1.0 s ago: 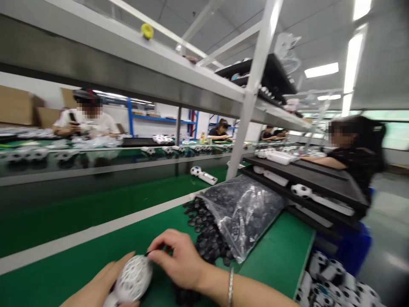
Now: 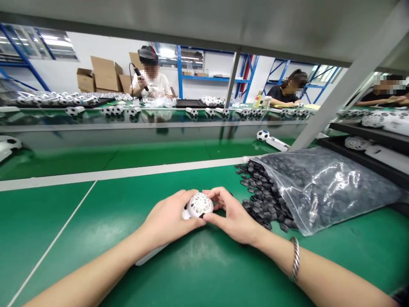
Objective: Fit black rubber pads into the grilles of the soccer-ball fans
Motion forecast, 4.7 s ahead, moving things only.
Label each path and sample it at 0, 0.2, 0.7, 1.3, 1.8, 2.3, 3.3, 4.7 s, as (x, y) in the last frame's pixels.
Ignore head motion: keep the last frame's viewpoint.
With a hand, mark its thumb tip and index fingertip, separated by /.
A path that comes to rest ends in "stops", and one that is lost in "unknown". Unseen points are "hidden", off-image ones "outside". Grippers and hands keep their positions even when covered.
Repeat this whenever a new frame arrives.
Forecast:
white soccer-ball handheld fan: (187, 215) (186, 217) (179, 200) (183, 198) (183, 197) (193, 198) (198, 199) (198, 200)
black pentagonal rubber pad: (202, 216) (201, 220) (186, 212) (186, 211) (185, 211) hidden hidden hidden
black pentagonal rubber pad: hidden hidden hidden (202, 217) (200, 214) (194, 219) (186, 221) (185, 221)
black pentagonal rubber pad: hidden hidden hidden hidden hidden (222, 193) (214, 200) (210, 210)
left hand: (204, 220)/(202, 196) (199, 223)/(198, 194) (178, 204)/(201, 189) (194, 223)/(202, 190) (202, 219)/(203, 194) (204, 231)/(207, 195) (198, 227)/(209, 205) (197, 228)/(210, 205)
right hand: (205, 216)/(206, 199) (219, 191)/(218, 187) (225, 195)/(224, 193) (205, 218)/(204, 217) (203, 210)/(207, 199) (224, 192)/(224, 193) (223, 196)/(212, 198) (217, 213)/(208, 212)

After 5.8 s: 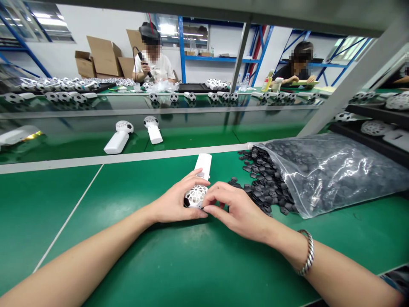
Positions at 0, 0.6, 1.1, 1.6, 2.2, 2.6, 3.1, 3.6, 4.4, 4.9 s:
white soccer-ball handheld fan: (200, 183) (200, 183) (197, 184) (203, 184) (209, 191) (209, 191) (207, 191) (158, 130) (168, 118) (168, 118)
white soccer-ball handheld fan: hidden hidden outside outside outside outside outside outside outside (38, 136)
black pentagonal rubber pad: (203, 207) (201, 204) (203, 204) (192, 204) (187, 203) (192, 205) (191, 205) hidden hidden hidden
black pentagonal rubber pad: hidden hidden (223, 185) (224, 184) (208, 199) (204, 206) (204, 203) hidden hidden hidden
left hand: (206, 217)/(212, 186) (203, 209)/(211, 186) (210, 216)/(209, 185) (204, 209)/(211, 186) (197, 211)/(209, 190) (210, 217)/(212, 188) (207, 211)/(210, 191) (154, 140)/(147, 134) (147, 131)/(137, 121) (64, 143)/(31, 139)
right hand: (208, 207)/(205, 209) (208, 204)/(208, 195) (225, 186)/(223, 184) (226, 181)/(224, 184) (214, 198)/(208, 197) (208, 203)/(203, 205) (205, 199)/(210, 196) (205, 201)/(201, 194) unknown

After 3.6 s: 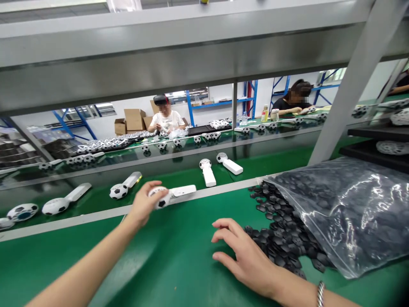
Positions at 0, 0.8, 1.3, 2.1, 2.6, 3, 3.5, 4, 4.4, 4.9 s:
white soccer-ball handheld fan: (171, 195) (242, 157) stops
white soccer-ball handheld fan: (65, 200) (65, 200) (84, 195) (130, 259) (183, 268) (186, 271) (186, 267) (189, 262) (195, 259) (211, 250)
black pentagonal rubber pad: hidden hidden hidden (231, 238) (231, 238) (226, 232) (222, 245) (211, 260) (210, 261) (200, 253)
left hand: (169, 190)/(163, 184) (163, 178)/(155, 171) (99, 196)/(78, 196) (165, 282)/(167, 235) (218, 280)/(211, 229) (224, 279)/(214, 230) (214, 267)/(210, 225) (214, 265)/(212, 227) (215, 261)/(213, 231) unknown

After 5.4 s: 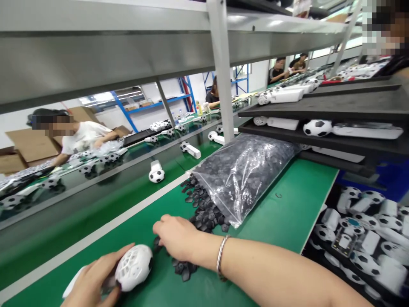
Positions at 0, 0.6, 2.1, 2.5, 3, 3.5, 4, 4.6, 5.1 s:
white soccer-ball handheld fan: (118, 273) (108, 280) (94, 292) (106, 283) (108, 283) (105, 284) (109, 283) (118, 288) (117, 288)
black pentagonal rubber pad: (119, 285) (123, 285) outside (106, 305) hidden hidden hidden hidden hidden
black pentagonal rubber pad: (157, 240) (131, 266) outside (121, 303) outside outside outside outside outside
black pentagonal rubber pad: hidden hidden hidden (149, 249) (142, 258) outside outside outside outside
left hand: (116, 280)/(132, 250) (107, 291)/(128, 252) outside/(123, 272) outside/(129, 260) outside/(131, 264) outside/(130, 273) outside/(130, 278) outside/(132, 288) outside/(133, 280)
right hand: (164, 243)/(159, 238) (136, 264)/(128, 267) outside/(122, 274) (152, 250)/(152, 246) (144, 257)/(141, 259) outside outside/(121, 291) (127, 254)/(128, 237) (157, 248)/(155, 245)

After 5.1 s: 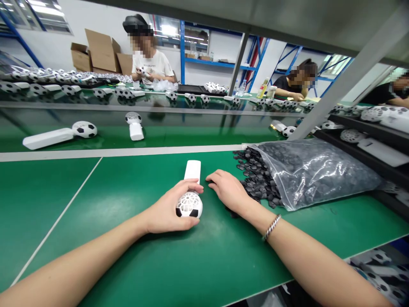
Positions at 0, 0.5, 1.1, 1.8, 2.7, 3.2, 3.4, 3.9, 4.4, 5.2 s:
white soccer-ball handheld fan: (191, 190) (192, 191) (192, 184) (199, 194) (195, 189) (182, 175) (184, 174) (184, 174) (183, 176) (187, 173)
black pentagonal rubber pad: (194, 213) (197, 213) (181, 201) (174, 207) (172, 196) hidden hidden hidden hidden hidden
black pentagonal rubber pad: hidden (213, 182) (201, 189) (188, 209) (187, 198) hidden hidden hidden hidden hidden
left hand: (194, 220)/(203, 192) (198, 222)/(200, 195) (190, 206)/(194, 184) (190, 219)/(198, 184) (190, 204)/(192, 182) (158, 157)/(172, 165) (169, 166)/(173, 166) (180, 177)/(175, 167) (177, 171)/(173, 167) (198, 204)/(191, 170)
right hand: (210, 184)/(207, 181) (212, 184)/(213, 181) (203, 188)/(203, 187) (191, 209)/(191, 207) (190, 201)/(194, 194) (203, 189)/(199, 169) (202, 191)/(200, 171) (202, 193)/(198, 171) (203, 190)/(198, 172) (203, 183)/(199, 174)

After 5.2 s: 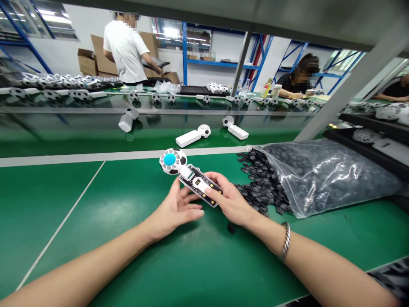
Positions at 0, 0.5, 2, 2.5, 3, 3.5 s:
white soccer-ball handheld fan: (190, 177) (190, 186) (145, 135) (151, 137) (152, 129) (164, 130)
left hand: (202, 210)/(195, 174) (198, 202)/(194, 183) (147, 132)/(148, 130) (160, 151)/(153, 134) (159, 142)/(155, 130) (156, 144)/(148, 133)
right hand: (207, 189)/(202, 178) (199, 202)/(198, 191) unknown

